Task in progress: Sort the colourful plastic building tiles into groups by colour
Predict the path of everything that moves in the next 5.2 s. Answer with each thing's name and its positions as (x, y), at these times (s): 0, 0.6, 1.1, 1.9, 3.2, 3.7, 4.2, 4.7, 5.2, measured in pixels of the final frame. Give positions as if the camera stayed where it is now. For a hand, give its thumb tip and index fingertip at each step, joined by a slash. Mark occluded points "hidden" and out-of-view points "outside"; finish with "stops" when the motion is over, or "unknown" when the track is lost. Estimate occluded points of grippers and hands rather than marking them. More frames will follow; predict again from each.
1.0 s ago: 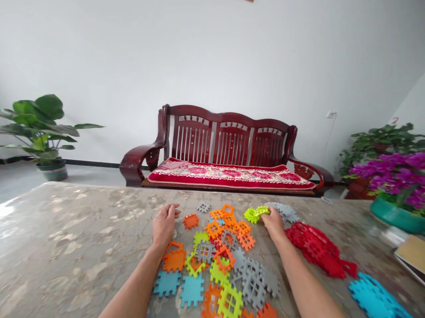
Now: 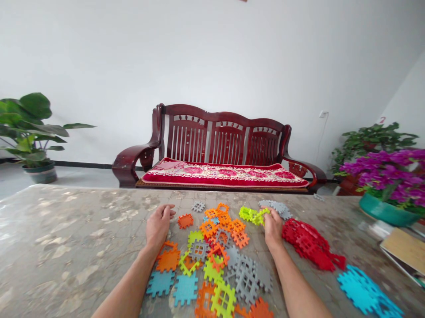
lime green open tile: (262, 215) (258, 214) (257, 216) (256, 221) (256, 221) (256, 221) (256, 221) hidden hidden
lime green solid tile: (213, 271) (213, 271) (213, 271) (213, 271) (211, 264) (211, 261) (212, 246) (251, 209) (252, 215)
right hand: (265, 214)/(262, 208) (259, 211)/(259, 204) (254, 214)/(251, 208) (215, 243)/(207, 238) (221, 267)/(208, 258) (223, 268)/(210, 258) (224, 244)/(211, 243) (259, 212)/(252, 205) (262, 215)/(255, 207)

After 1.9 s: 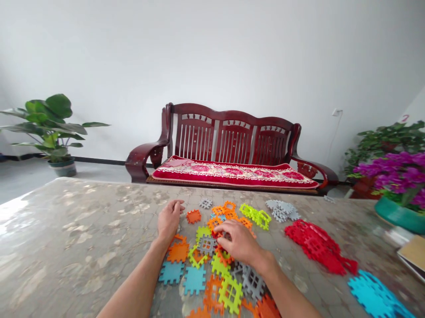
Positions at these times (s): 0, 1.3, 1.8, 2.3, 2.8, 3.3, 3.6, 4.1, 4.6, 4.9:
lime green solid tile: (220, 267) (218, 259) (219, 256) (219, 242) (258, 208) (259, 214) hidden hidden hidden hidden
lime green square tile: (203, 233) (203, 233) (203, 233) (203, 233) (203, 233) (203, 233) (203, 233) (203, 233) (203, 233) (198, 241)
lime green arch frame tile: (197, 256) (197, 256) (197, 256) (197, 256) (197, 256) (197, 256) (197, 256) (195, 262) (198, 288) (198, 288)
right hand: (222, 239)/(215, 233) (228, 262)/(216, 253) (230, 263)/(218, 253) (232, 240)/(219, 238) (267, 211)/(259, 204) (270, 215)/(262, 206) (243, 216)/(236, 214) (199, 261)/(195, 253) (201, 239)/(197, 234) (202, 236)/(197, 236)

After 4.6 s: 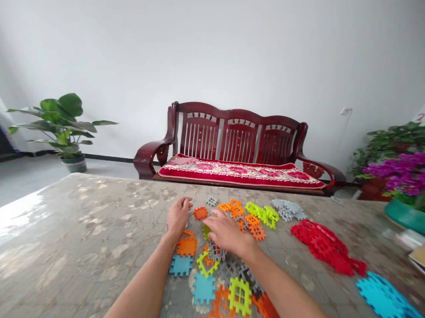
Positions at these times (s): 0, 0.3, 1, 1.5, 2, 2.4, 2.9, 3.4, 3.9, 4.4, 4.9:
lime green square tile: (207, 232) (207, 237) (208, 248) (209, 233) (257, 209) (265, 209) (271, 212) hidden hidden hidden hidden
right hand: (209, 235)/(204, 230) (209, 232)/(204, 232) (208, 237)/(204, 239) (214, 224)/(207, 225) (263, 206)/(259, 204) (273, 207)/(271, 205) (279, 215)/(273, 209) (257, 220)/(249, 219) (238, 226)/(231, 224) (232, 223)/(226, 222) (241, 219)/(235, 220)

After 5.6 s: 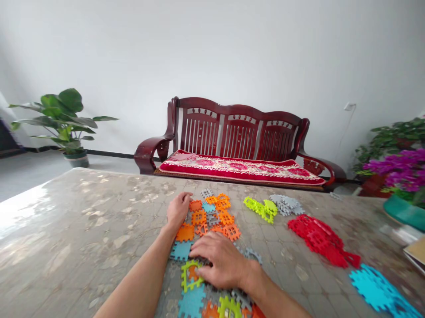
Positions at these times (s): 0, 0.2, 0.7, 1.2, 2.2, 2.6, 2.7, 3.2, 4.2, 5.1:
lime green arch frame tile: (193, 275) (193, 275) (191, 274) (202, 249) (266, 208) hidden hidden hidden hidden hidden
lime green window tile: (230, 308) (230, 308) (230, 308) (230, 308) (230, 308) (235, 306) (232, 307) (232, 288) (262, 206) (264, 205)
grey window tile: (210, 253) (209, 251) hidden hidden (213, 239) stops
right hand: (198, 273)/(189, 260) (206, 256)/(196, 252) (190, 293)/(190, 269) (202, 262)/(198, 234) (233, 221)/(230, 210) outside outside (218, 274)/(215, 253) (262, 207)/(260, 194) (269, 217)/(268, 209)

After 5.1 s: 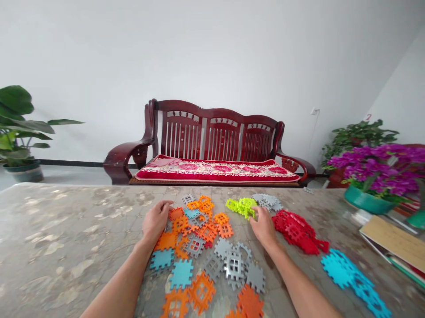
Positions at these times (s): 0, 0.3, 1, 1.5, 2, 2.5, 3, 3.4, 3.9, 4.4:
pile of mixed colour tiles: (205, 252) (205, 252) (205, 252) (205, 252) (207, 254) (206, 259) (207, 256) (199, 241) (194, 235) (190, 236)
left hand: (168, 205)/(172, 204) (167, 205)/(172, 204) (176, 211)/(179, 208) (169, 224)/(173, 215) (179, 263)/(172, 237) (201, 268)/(200, 239) outside/(251, 275) (221, 281)/(229, 250) (186, 292)/(187, 250) (192, 272)/(188, 237)
right hand: (252, 217)/(250, 209) (252, 221)/(250, 214) (254, 225)/(252, 223) (251, 235)/(246, 232) (246, 235)/(240, 229) (242, 227)/(234, 227) (240, 230)/(232, 227) (233, 242)/(226, 234) (231, 242)/(230, 223) (214, 255)/(210, 234)

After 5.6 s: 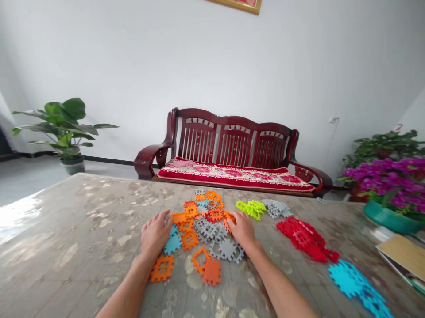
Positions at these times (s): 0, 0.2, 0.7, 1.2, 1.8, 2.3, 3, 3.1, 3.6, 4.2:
small orange tile: (229, 217) (233, 218) (268, 234) (268, 235) (268, 235) (268, 235) (268, 235) (268, 235) (267, 233) hidden
pile of red tiles: (305, 238) (305, 238) (305, 238) (305, 238) (305, 238) (308, 238) (317, 236) (319, 236) (324, 236) (324, 236)
pile of mixed colour tiles: (201, 231) (201, 231) (201, 231) (202, 232) (206, 239) (208, 237) (208, 237) (208, 237) (208, 237) (212, 238)
left hand: (170, 216)/(169, 211) (170, 217)/(170, 212) (171, 218)/(174, 214) (184, 223)/(185, 215) (197, 230)/(201, 220) (190, 219)/(191, 212) (191, 222)/(191, 214) (192, 222)/(192, 214) (187, 217)/(186, 208) (198, 220)/(200, 210)
right hand: (229, 219)/(228, 214) (233, 224)/(234, 213) (267, 234)/(268, 222) (240, 228)/(237, 217) (247, 234)/(240, 227) (280, 232)/(283, 218) (295, 225)/(294, 220) (297, 225)/(297, 220) (266, 232)/(262, 226) (284, 233)/(277, 227)

